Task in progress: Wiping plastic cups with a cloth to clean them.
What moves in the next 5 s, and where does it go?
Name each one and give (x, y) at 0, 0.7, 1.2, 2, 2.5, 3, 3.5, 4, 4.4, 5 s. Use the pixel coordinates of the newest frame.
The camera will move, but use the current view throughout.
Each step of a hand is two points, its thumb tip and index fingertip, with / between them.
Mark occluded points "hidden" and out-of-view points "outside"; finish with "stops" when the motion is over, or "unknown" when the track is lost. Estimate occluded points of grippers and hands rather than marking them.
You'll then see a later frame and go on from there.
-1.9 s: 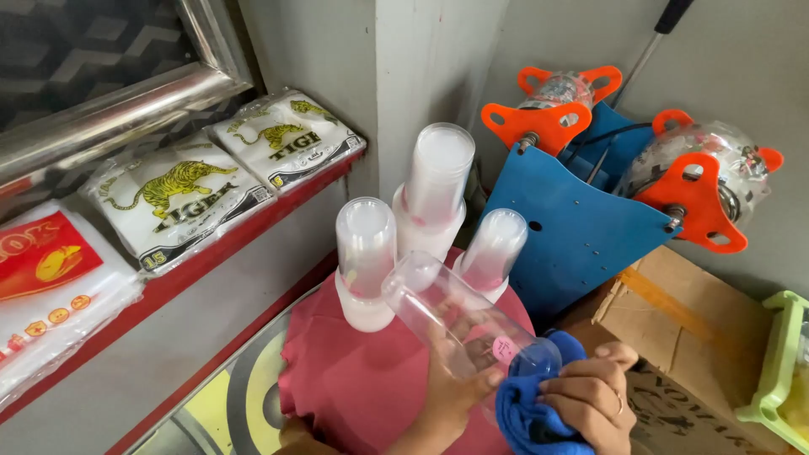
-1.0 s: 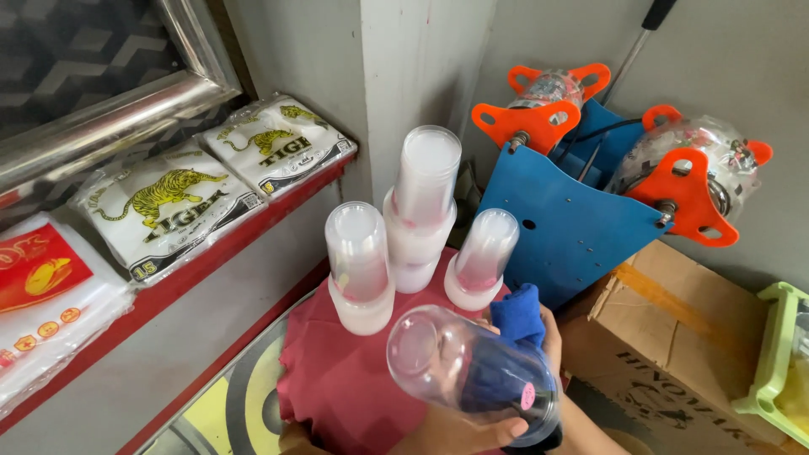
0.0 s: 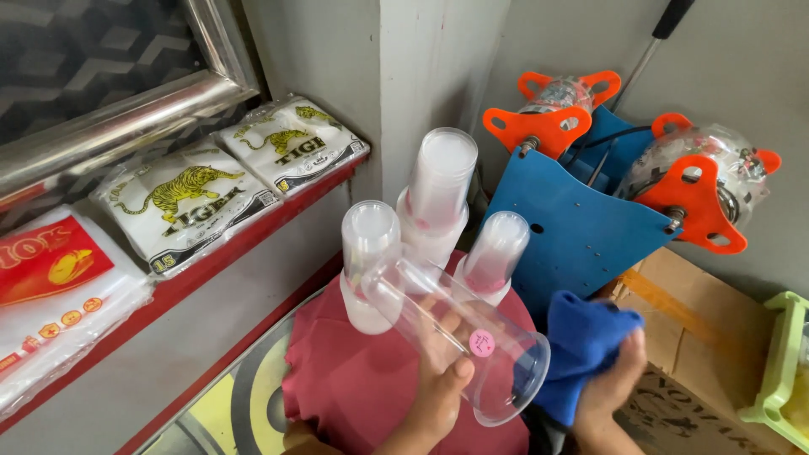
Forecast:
clear plastic cup with pink sticker: (458, 339) (467, 344) (462, 330) (494, 317) (482, 320) (469, 347) (452, 337) (459, 331) (460, 333) (460, 346)
blue cloth with black trim: (579, 351) (539, 412) (525, 372) (474, 311) (457, 298) (451, 334) (439, 331) (446, 322) (442, 318) (452, 340)
left hand: (466, 360)/(445, 286) (460, 368)/(481, 312) (453, 337)/(514, 335) (499, 342)/(472, 296) (483, 338)/(468, 306) (460, 346)/(468, 349) (442, 341)/(441, 327) (454, 334)/(452, 327) (452, 329)/(457, 326) (439, 348)/(471, 342)
right hand: (640, 333)/(609, 318) (485, 417)/(531, 417) (548, 401)/(516, 382) (505, 377)/(498, 337) (480, 329)/(474, 303) (457, 387)/(446, 344) (462, 358)/(451, 334) (464, 363)/(456, 322) (449, 352)/(444, 316) (465, 372)/(469, 380)

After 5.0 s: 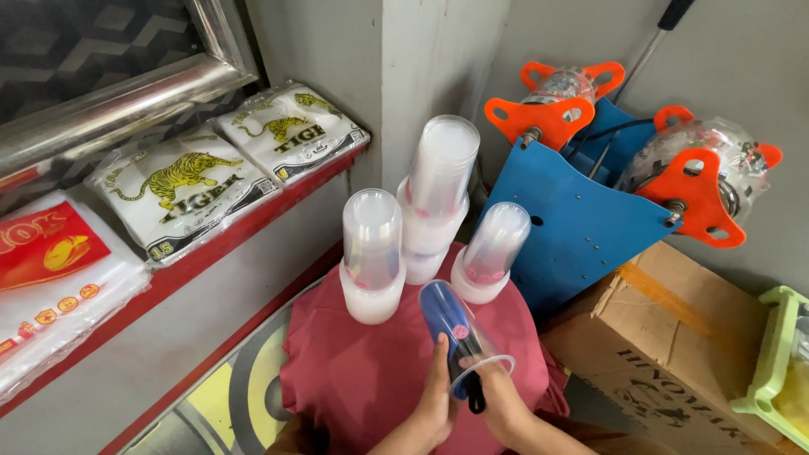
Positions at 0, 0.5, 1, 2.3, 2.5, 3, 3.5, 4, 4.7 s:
clear plastic cup with pink sticker: (459, 335) (447, 333) (449, 329) (448, 321) (451, 318) (452, 321) (459, 326) (462, 329) (470, 336)
blue cloth with black trim: (451, 329) (444, 333) (437, 323) (440, 322) (440, 316) (443, 322) (446, 321) (448, 321) (464, 332)
left hand: (439, 337)/(470, 331) (432, 325)/(468, 328) (462, 335)/(449, 333) (447, 318)/(446, 327) (445, 316)/(450, 330) (447, 315)/(448, 331) (456, 322)/(453, 340) (456, 327)/(467, 330) (461, 335)/(470, 348)
right hand: (464, 360)/(467, 368) (476, 411)/(463, 354) (469, 374)/(448, 355) (468, 363)/(459, 361) (469, 371)/(452, 336) (468, 371)/(463, 363) (468, 367)/(459, 362) (465, 360)/(455, 344) (475, 357)/(471, 356)

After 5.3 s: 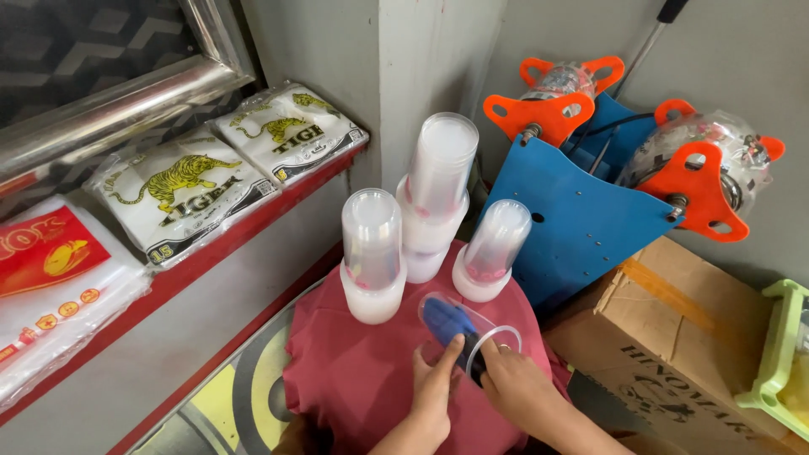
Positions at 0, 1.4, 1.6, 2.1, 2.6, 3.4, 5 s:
clear plastic cup with pink sticker: (465, 332) (466, 335) (468, 330) (466, 328) (470, 327) (479, 321) (451, 329)
blue cloth with black trim: (454, 330) (457, 328) (465, 329) (454, 322) (454, 319) (475, 323) (517, 357)
left hand: (457, 336)/(436, 340) (456, 337)/(464, 327) (445, 335)/(483, 342) (472, 328)/(467, 340) (474, 334)/(470, 335) (460, 341)/(441, 329) (443, 321)/(452, 316)
right hand: (489, 371)/(485, 361) (471, 371)/(459, 328) (472, 354)/(468, 353) (484, 377)/(469, 348) (481, 370)/(466, 345) (492, 364)/(489, 355) (566, 426)/(579, 432)

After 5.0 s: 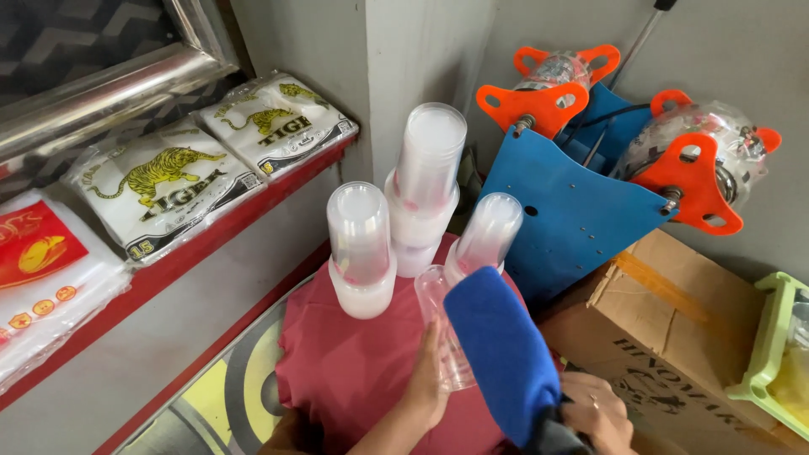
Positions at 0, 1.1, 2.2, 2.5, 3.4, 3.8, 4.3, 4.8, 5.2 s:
clear plastic cup with pink sticker: (444, 326) (461, 354) (462, 307) (487, 299) (508, 207) (492, 232) (476, 238) stops
blue cloth with black trim: (508, 356) (479, 299) (469, 352) (455, 362) stops
left hand: (434, 318)/(445, 313) (446, 347)/(450, 324) (488, 358)/(426, 286) (499, 337)/(451, 280) (481, 289)/(482, 227) (473, 309)/(485, 251) (391, 267)/(312, 239) (405, 291)/(332, 232) (400, 297)/(343, 235)
right hand: (557, 427)/(571, 431) (481, 313)/(483, 272) (488, 336)/(488, 343) (540, 324)/(518, 271) (503, 238)/(528, 205) (494, 262)/(518, 226) (473, 277)/(479, 261) (337, 244)/(340, 177) (348, 236)/(340, 187)

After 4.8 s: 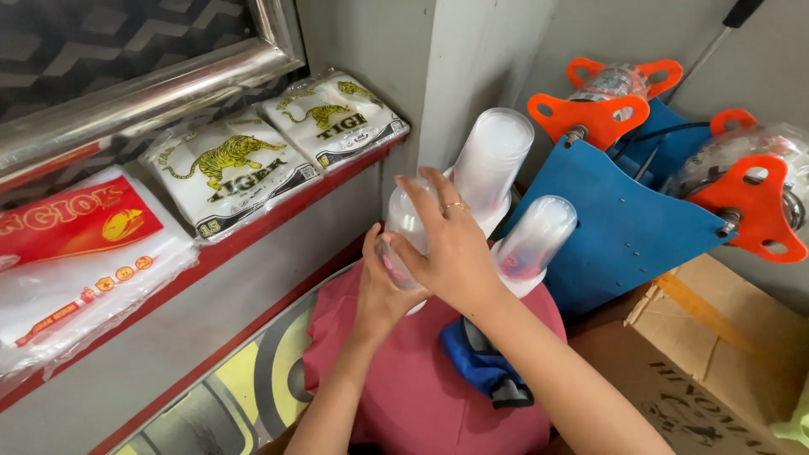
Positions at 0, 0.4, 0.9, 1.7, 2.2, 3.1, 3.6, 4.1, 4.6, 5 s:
blue cloth with black trim: (484, 364) (484, 364) (484, 364) (484, 364) (484, 364) (484, 364) (484, 364) (484, 364) (497, 377) (493, 373)
clear plastic cup with pink sticker: (404, 233) (410, 238) (405, 240) (411, 237) (413, 235) (408, 190) (526, 336) (476, 331) (473, 322) (470, 320)
left hand: (446, 288)/(378, 224) (440, 293)/(388, 228) (445, 292)/(373, 241) (441, 290)/(394, 237) (439, 292)/(390, 238) (435, 292)/(388, 241) (447, 341)/(417, 280) (500, 336)/(463, 273) (495, 318)/(470, 269) (485, 304)/(461, 265)
right hand: (390, 235)/(401, 170) (400, 229)/(398, 180) (383, 223)/(397, 180) (394, 229)/(393, 184) (399, 230)/(383, 184) (408, 197)/(384, 127) (531, 330)/(500, 270) (496, 327)/(490, 290) (462, 372)/(469, 318) (469, 364)/(465, 339)

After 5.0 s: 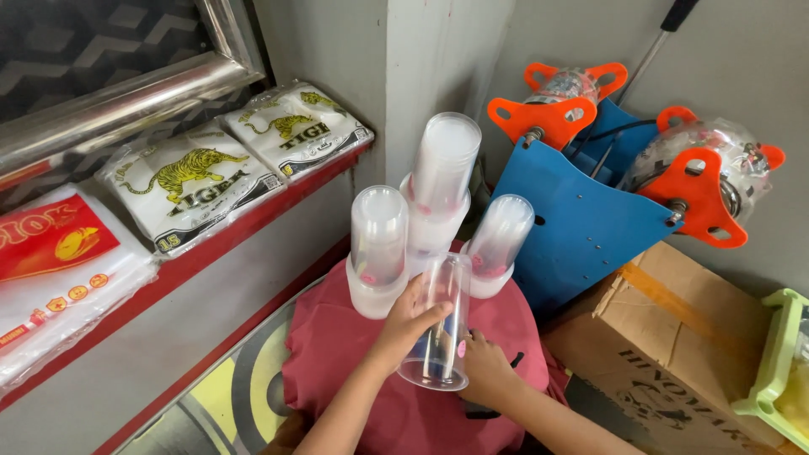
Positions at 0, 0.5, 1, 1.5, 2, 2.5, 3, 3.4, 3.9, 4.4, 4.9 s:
blue cloth with black trim: (465, 373) (533, 308) (462, 286) (453, 289) (456, 289) (459, 289) (458, 285) (477, 281) (476, 282) (451, 348) (462, 313)
clear plastic cup with pink sticker: (440, 321) (444, 320) (452, 322) (448, 323) (446, 324) (445, 325) (445, 314) (451, 314) (451, 317) (443, 324) (449, 341)
left hand: (452, 304)/(431, 268) (444, 305)/(442, 278) (450, 296)/(452, 274) (436, 290)/(450, 270) (442, 289)/(451, 265) (441, 291)/(456, 271) (439, 281)/(451, 266) (440, 278)/(457, 260) (436, 269)/(463, 266) (429, 276)/(469, 298) (443, 284)/(472, 297)
right hand: (446, 366)/(441, 342) (538, 312)/(515, 251) (452, 307)/(462, 260) (443, 314)/(450, 268) (443, 316)/(450, 272) (445, 313)/(457, 268) (445, 312)/(454, 266) (469, 290)/(480, 245) (464, 315)/(459, 274) (443, 390)/(418, 367) (455, 349)/(435, 325)

